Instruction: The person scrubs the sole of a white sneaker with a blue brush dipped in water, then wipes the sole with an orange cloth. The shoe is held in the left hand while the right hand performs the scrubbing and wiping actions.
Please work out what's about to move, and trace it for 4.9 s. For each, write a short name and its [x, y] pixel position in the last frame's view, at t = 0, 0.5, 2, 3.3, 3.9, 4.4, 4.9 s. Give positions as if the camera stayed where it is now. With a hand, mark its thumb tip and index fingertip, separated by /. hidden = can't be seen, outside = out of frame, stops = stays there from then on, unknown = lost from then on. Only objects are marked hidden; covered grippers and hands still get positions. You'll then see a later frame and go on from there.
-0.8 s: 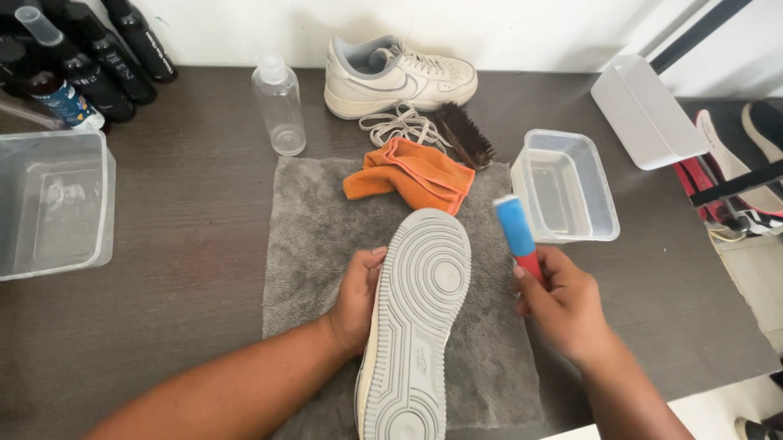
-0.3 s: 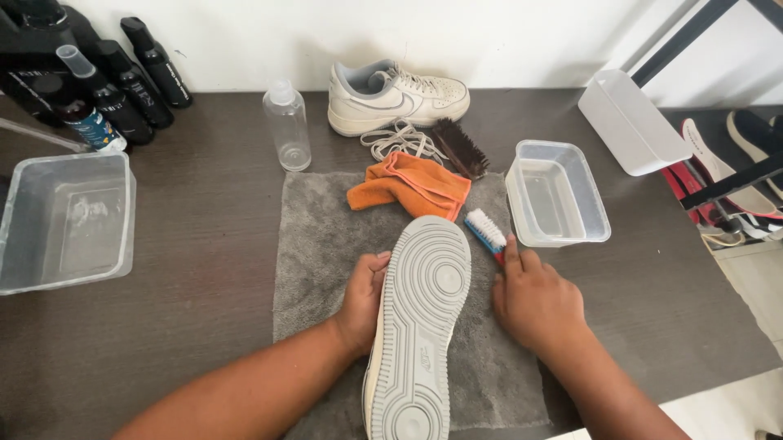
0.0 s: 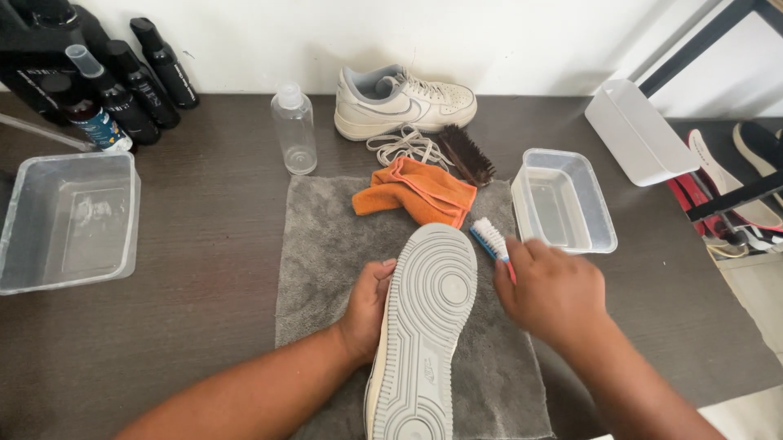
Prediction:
white sneaker with grey sole: [422, 340] [425, 336] [434, 348] [421, 363] [433, 352] [428, 360] [424, 358]
orange cloth: [417, 191] [403, 184] [435, 260] [432, 348] [426, 399] [496, 293] [451, 356]
left hand: [390, 267]/[423, 270] [395, 267]/[419, 281] [428, 291]/[456, 288] [413, 284]/[442, 267] [412, 281]/[439, 266] [412, 285]/[442, 265] [404, 284]/[440, 269]
right hand: [502, 268]/[511, 242] [442, 192]/[448, 186] [423, 239]/[440, 250] [454, 413]/[467, 387] outside/[459, 413] [502, 293]/[510, 291] [457, 436]/[438, 424]

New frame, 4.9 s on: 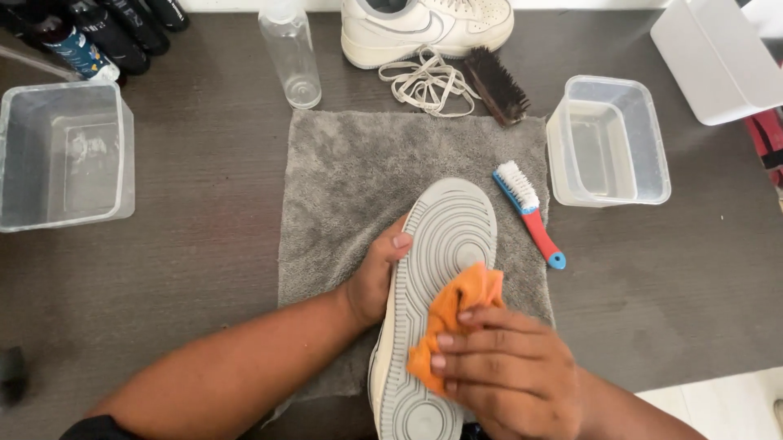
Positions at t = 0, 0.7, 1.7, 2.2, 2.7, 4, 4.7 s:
orange cloth: [455, 318] [467, 229] [530, 271] [461, 290] [538, 335] [423, 231] [522, 217]
left hand: [409, 235]/[451, 219] [415, 217]/[470, 209] [416, 211]/[466, 209] [420, 221]/[455, 205] [422, 215]/[463, 202] [445, 242]/[480, 211] [415, 218]/[467, 217]
right hand: [456, 403]/[436, 388] [461, 247]/[441, 187] [563, 312]/[559, 263] [446, 372]/[414, 341] [598, 339]/[597, 281] [459, 265]/[428, 236] [551, 233]/[534, 185]

